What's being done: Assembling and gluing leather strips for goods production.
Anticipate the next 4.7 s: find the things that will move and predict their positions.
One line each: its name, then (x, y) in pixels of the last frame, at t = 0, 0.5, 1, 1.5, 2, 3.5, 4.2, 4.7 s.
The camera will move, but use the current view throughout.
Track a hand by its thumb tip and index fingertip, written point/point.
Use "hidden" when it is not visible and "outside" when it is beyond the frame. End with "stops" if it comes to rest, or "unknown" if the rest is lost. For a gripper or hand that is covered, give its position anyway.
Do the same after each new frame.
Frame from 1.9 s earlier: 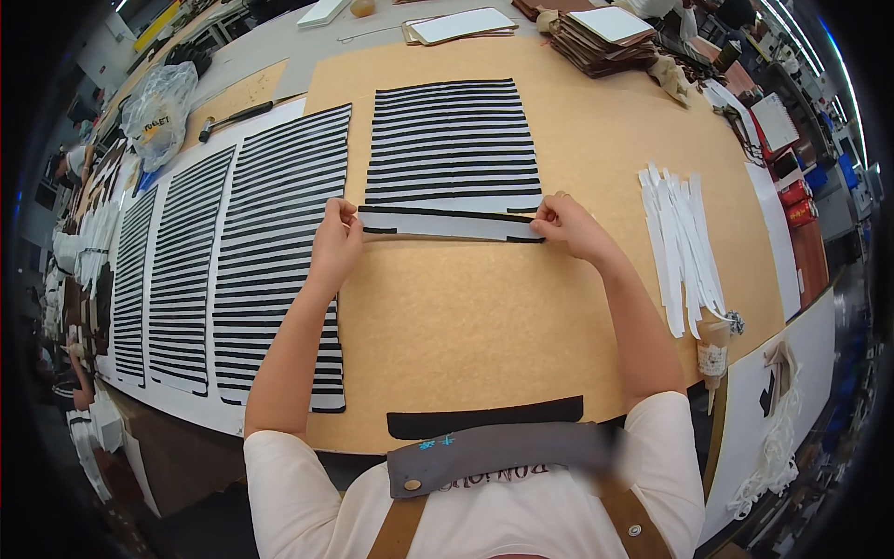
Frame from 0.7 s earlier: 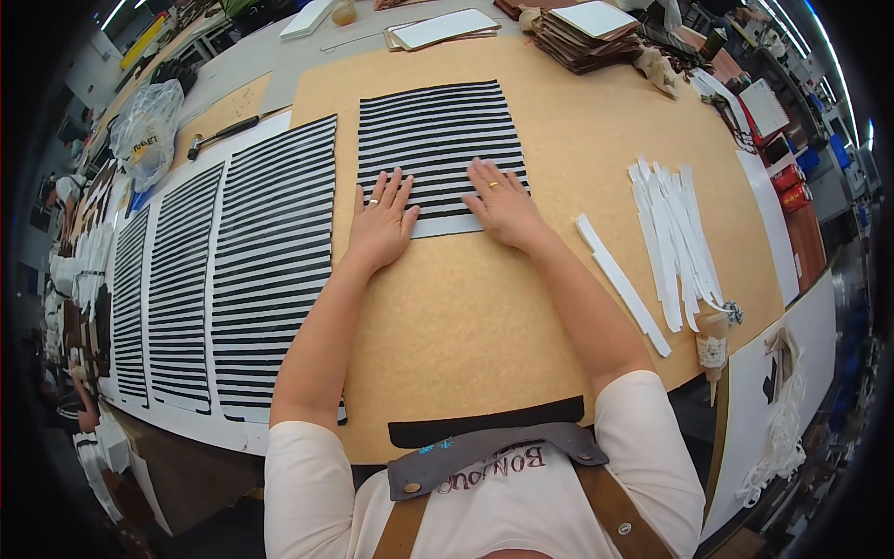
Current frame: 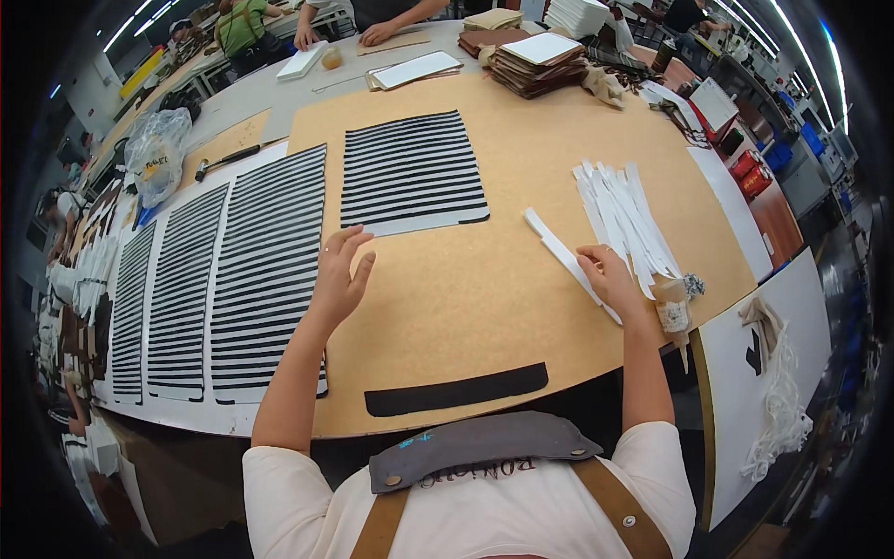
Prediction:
black leather strip: (457, 393) (457, 393) (456, 393) (447, 364) stops
black leather strip: hidden hidden hidden (450, 394) (450, 394) (444, 333) stops
left hand: (371, 254)/(369, 235) (433, 406)/(434, 384) (434, 404)/(434, 386) (392, 367)/(390, 349) (384, 366)/(384, 350) (377, 335)/(371, 322) (434, 402)/(436, 384) (433, 402)/(436, 385)
right hand: (579, 257)/(579, 251) (492, 390)/(486, 376) (491, 384)/(490, 376) (512, 347)/(515, 339) (497, 368)/(494, 351) (511, 314)/(512, 304) (477, 397)/(474, 382) (473, 393)/(472, 382)

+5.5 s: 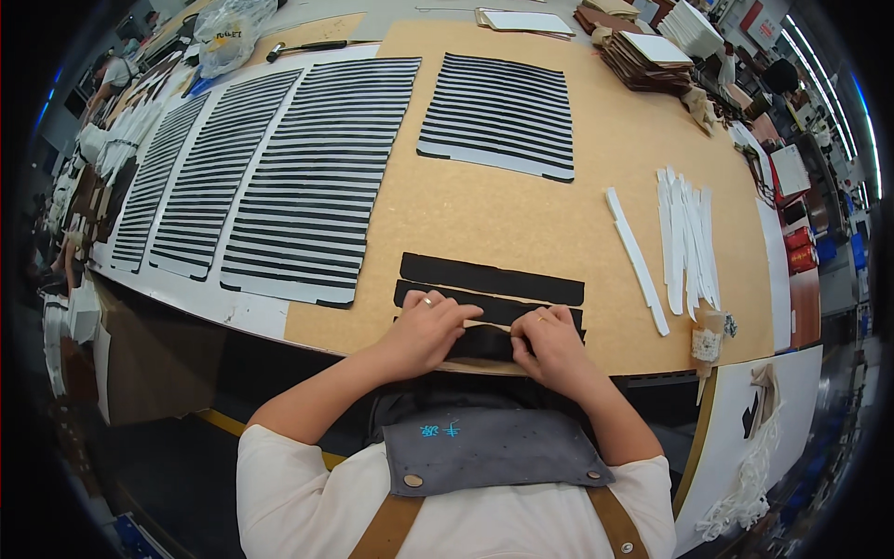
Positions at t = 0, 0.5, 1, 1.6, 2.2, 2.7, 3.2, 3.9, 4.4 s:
black leather strip: (485, 341) (502, 280) (490, 248) stops
black leather strip: hidden (488, 344) (488, 344) (485, 345) (484, 346) (491, 314) (497, 220) (498, 202) (498, 200)
left hand: (457, 333)/(474, 315) (494, 285)/(510, 256) (420, 230)/(420, 215) (454, 348)/(465, 328) (455, 342)/(461, 331) (454, 315)/(460, 310) (467, 202)/(465, 200) (456, 184)/(454, 182) (437, 176)/(436, 171)
right hand: (515, 340)/(518, 335) (530, 286)/(529, 269) (566, 259)/(574, 250) (509, 350)/(512, 338) (509, 345)/(511, 339) (519, 328)/(525, 320) (539, 219)/(537, 212) (544, 200)/(546, 198) (566, 203)/(570, 201)

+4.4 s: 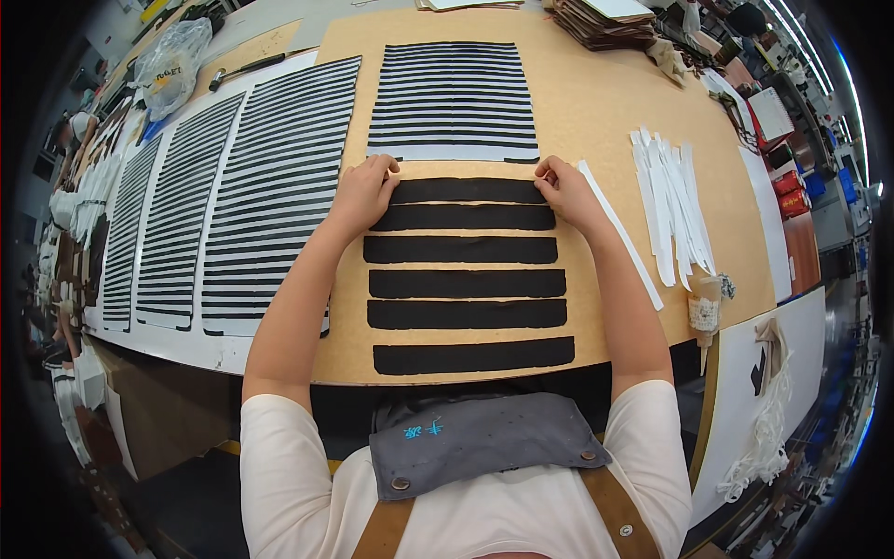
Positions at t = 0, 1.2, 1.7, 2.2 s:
glue squeeze bottle: (704, 307) (712, 298) (660, 192) (416, 141)
left hand: (395, 179)/(393, 173) (395, 219)/(391, 194) (403, 229)/(397, 204) (405, 228)/(394, 201)
right hand: (536, 183)/(541, 180) (701, 303)/(720, 298) (692, 204)/(668, 177) (444, 148)/(460, 125)

